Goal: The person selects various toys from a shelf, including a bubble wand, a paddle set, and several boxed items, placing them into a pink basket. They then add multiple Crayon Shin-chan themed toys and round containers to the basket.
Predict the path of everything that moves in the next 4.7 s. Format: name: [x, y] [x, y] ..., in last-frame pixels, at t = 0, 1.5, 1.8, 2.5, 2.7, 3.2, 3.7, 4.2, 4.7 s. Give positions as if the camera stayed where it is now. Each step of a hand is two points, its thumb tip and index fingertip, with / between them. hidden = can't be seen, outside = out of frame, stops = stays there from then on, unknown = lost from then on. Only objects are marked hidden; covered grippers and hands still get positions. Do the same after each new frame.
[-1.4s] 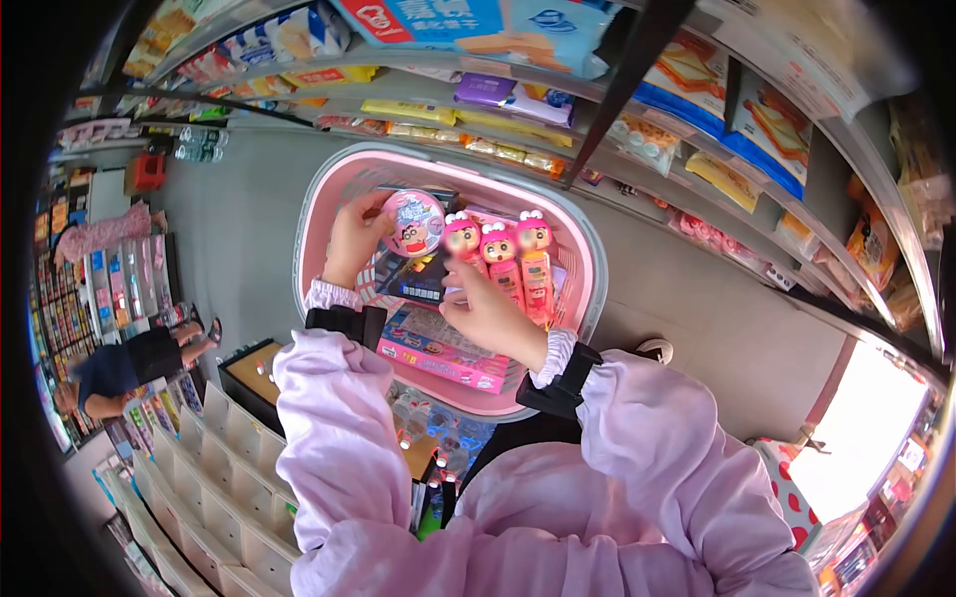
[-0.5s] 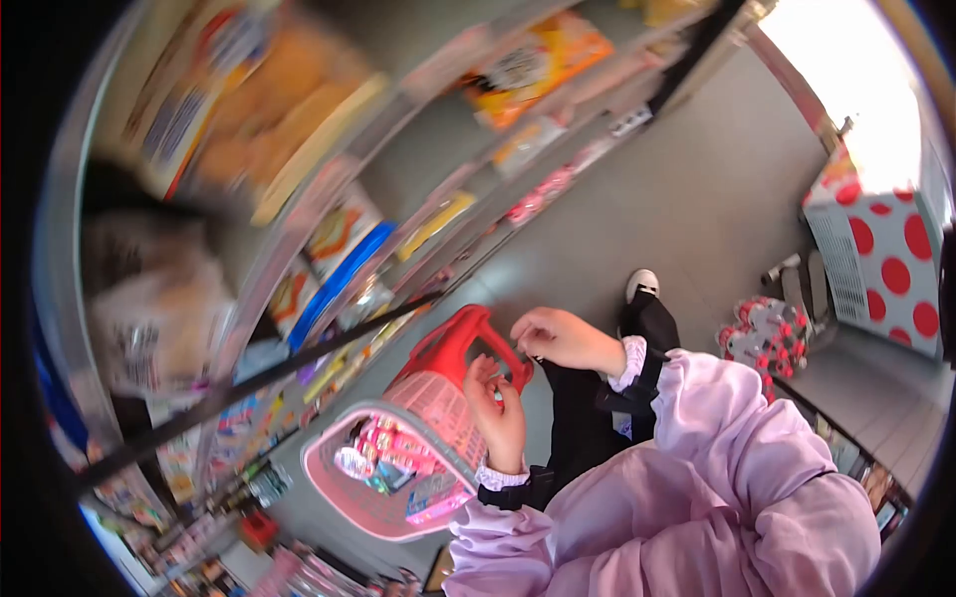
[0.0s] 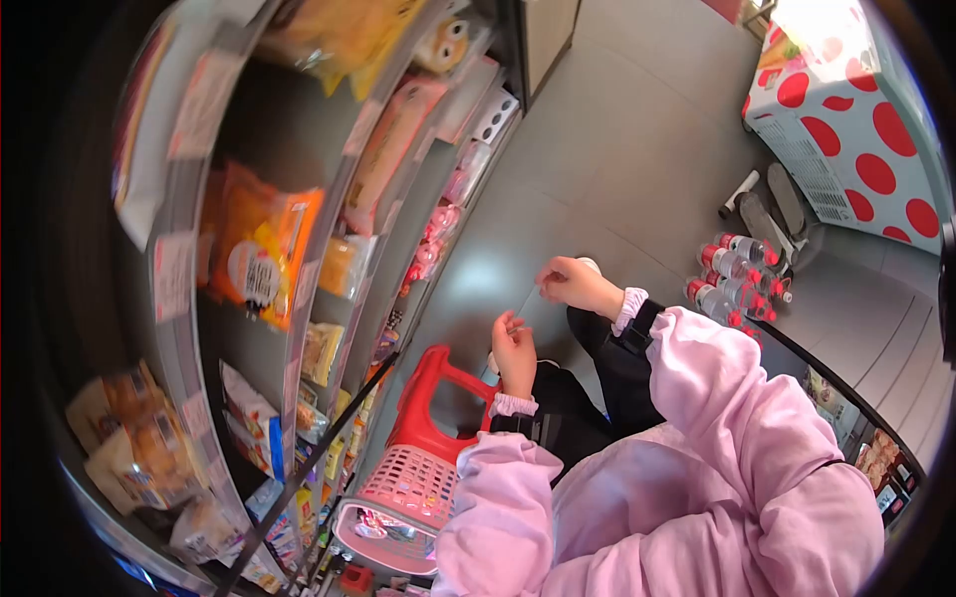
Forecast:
round pink Shin-chan container: hidden [463, 184] [464, 183] [502, 208] [524, 228] [535, 331] [509, 446] [405, 552] [397, 554]
left hand: [521, 330]/[510, 312] [463, 192]/[445, 182] [462, 190]/[447, 180] [506, 210]/[494, 209] [522, 228]/[515, 224] [536, 338]/[525, 321] [511, 449]/[503, 427] [402, 558]/[393, 541] [396, 553]/[389, 548]
right hand: [547, 288]/[540, 283] [502, 209]/[498, 210] [496, 208]/[492, 209] [514, 202]/[518, 202] [541, 222]/[539, 224] [545, 305]/[537, 295] [513, 433]/[509, 419] [408, 547]/[400, 534] [410, 554]/[404, 545]

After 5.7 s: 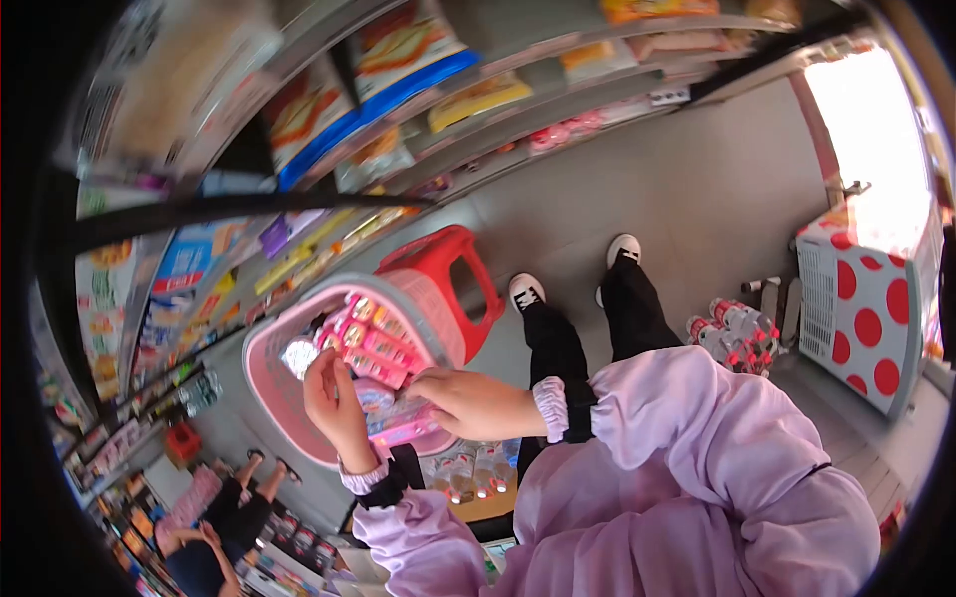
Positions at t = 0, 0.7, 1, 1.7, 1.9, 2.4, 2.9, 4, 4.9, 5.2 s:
pink toy candy dispenser with red knob: hidden hidden hidden [603, 120] [603, 120] [603, 120] [601, 121] [630, 140] [684, 222] [644, 243]
left hand: [336, 363]/[330, 352] [639, 207]/[640, 201] [626, 179]/[622, 174] [602, 144]/[588, 140] [593, 140]/[580, 129] [583, 123]/[574, 104] [589, 125]/[580, 114] [624, 156]/[616, 141] [688, 258]/[674, 238] [639, 281]/[619, 259]
right hand: [438, 412]/[415, 394] [710, 220]/[700, 208] [717, 205]/[711, 198] [662, 177]/[657, 169] [648, 175]/[644, 173] [614, 130]/[614, 125] [608, 130]/[611, 117] [644, 163]/[648, 147] [713, 234]/[703, 200] [676, 249]/[660, 209]

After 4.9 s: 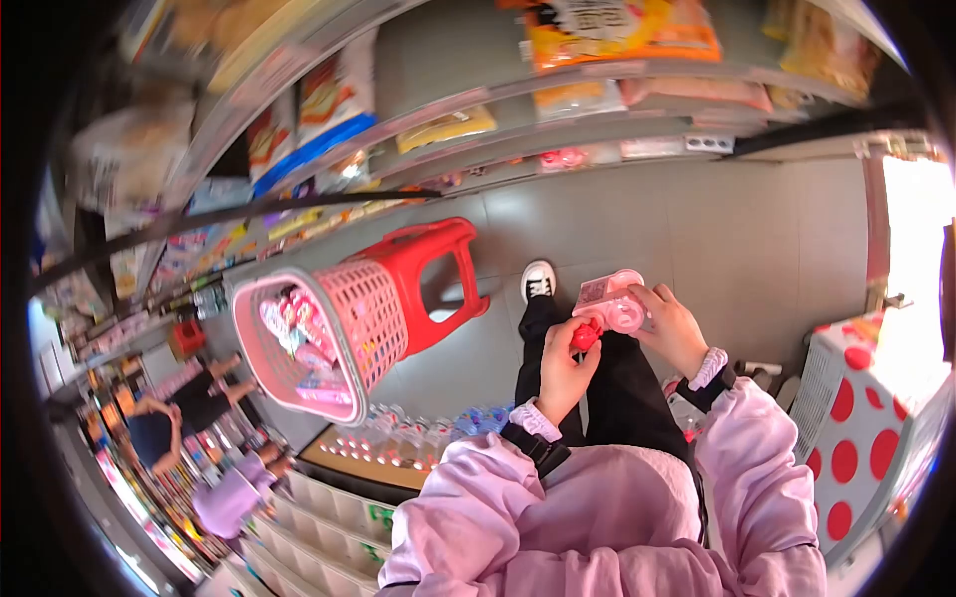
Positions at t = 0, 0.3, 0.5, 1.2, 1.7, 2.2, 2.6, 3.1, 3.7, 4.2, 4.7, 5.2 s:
pink toy candy dispenser with red knob: [611, 304] [529, 320] [413, 337] [239, 369] [267, 362] [277, 353] [282, 347] [285, 352] [289, 365] [289, 365] hidden hidden
left hand: [596, 344]/[586, 320] [508, 355]/[495, 328] [387, 378]/[366, 352] [241, 400]/[230, 395] [267, 380]/[264, 383] [270, 368]/[268, 374] [280, 364]/[279, 370] [290, 374]/[282, 372] [277, 370]/[271, 360] [491, 343]/[493, 323] [609, 274]/[608, 262] [577, 220]/[573, 211]
right hand: [635, 330]/[636, 290] [556, 339]/[545, 295] [443, 365]/[422, 318] [241, 372]/[220, 352] [257, 360]/[245, 348] [275, 367]/[266, 358] [282, 366]/[272, 360] [287, 372]/[281, 367] [285, 353]/[276, 340] [561, 313]/[554, 294] [705, 289]/[703, 274] [696, 262]/[694, 253]

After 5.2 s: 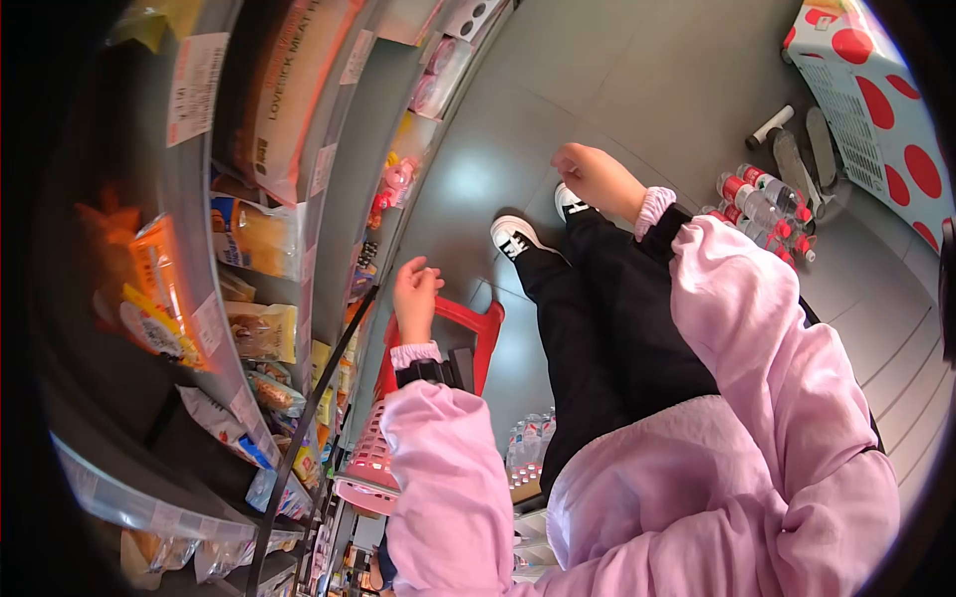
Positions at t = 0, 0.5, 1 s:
left hand: [428, 269]/[423, 258] [414, 233]/[400, 231] [392, 202]/[371, 203]
right hand: [570, 175]/[558, 166] [508, 204]/[500, 191] [442, 199]/[437, 178]

